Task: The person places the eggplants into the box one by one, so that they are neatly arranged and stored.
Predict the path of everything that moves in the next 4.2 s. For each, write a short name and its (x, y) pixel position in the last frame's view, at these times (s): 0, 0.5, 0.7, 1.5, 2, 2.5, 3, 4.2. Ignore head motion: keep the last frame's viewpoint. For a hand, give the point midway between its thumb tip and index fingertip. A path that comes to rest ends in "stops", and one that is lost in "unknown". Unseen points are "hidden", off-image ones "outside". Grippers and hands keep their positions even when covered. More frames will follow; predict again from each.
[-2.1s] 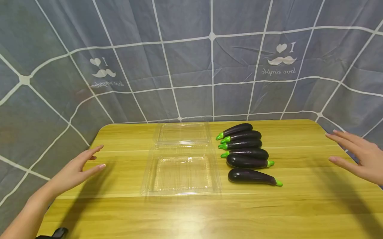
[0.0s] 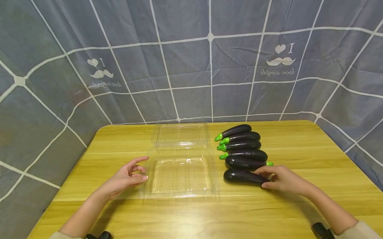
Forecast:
dark purple eggplant: (249, 178) (246, 177) (246, 176) (243, 169) (233, 163) (214, 156) (197, 152) (179, 159)
right hand: (257, 180) (253, 180) (253, 179) (251, 171) (239, 164) (219, 157) (202, 153) (183, 160)

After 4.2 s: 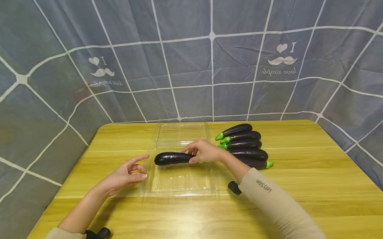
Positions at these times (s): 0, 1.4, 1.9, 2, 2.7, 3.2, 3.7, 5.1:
right hand: (183, 158) (182, 161) (181, 159) (181, 158) (192, 150) (207, 150) (220, 153) (251, 156)

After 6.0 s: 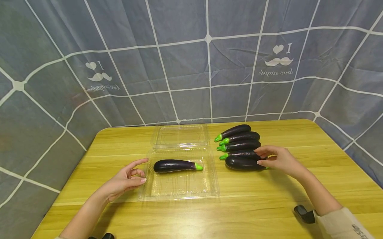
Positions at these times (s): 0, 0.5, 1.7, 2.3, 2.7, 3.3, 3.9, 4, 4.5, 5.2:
dark purple eggplant: (248, 163) (248, 163) (247, 164) (246, 165) (246, 165) (245, 166) (245, 161) (244, 161) (241, 159) (234, 158)
right hand: (255, 157) (254, 159) (253, 164) (251, 167) (250, 169) (249, 169) (250, 164) (250, 163) (246, 161) (238, 159)

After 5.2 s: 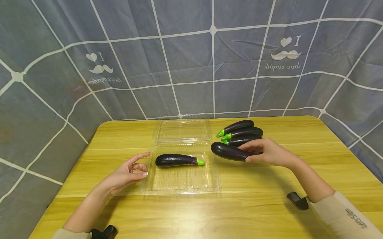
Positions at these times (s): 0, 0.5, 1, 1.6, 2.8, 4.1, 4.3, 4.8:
dark purple eggplant: (237, 154) (229, 154) (220, 154) (205, 157) (179, 171) stops
right hand: (241, 155) (232, 155) (224, 156) (210, 158) (182, 171) stops

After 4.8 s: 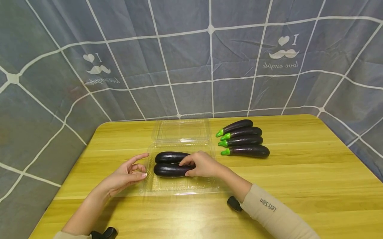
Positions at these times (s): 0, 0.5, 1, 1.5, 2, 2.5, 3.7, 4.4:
right hand: (180, 171) (180, 172) (180, 170) (181, 166) (188, 160) (201, 157) (233, 150) (253, 143)

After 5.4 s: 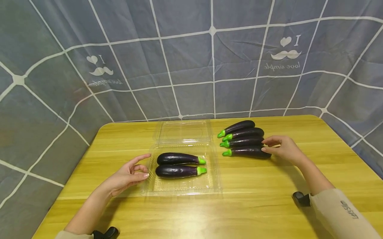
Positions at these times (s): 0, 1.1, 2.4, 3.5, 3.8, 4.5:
right hand: (261, 146) (261, 153) stops

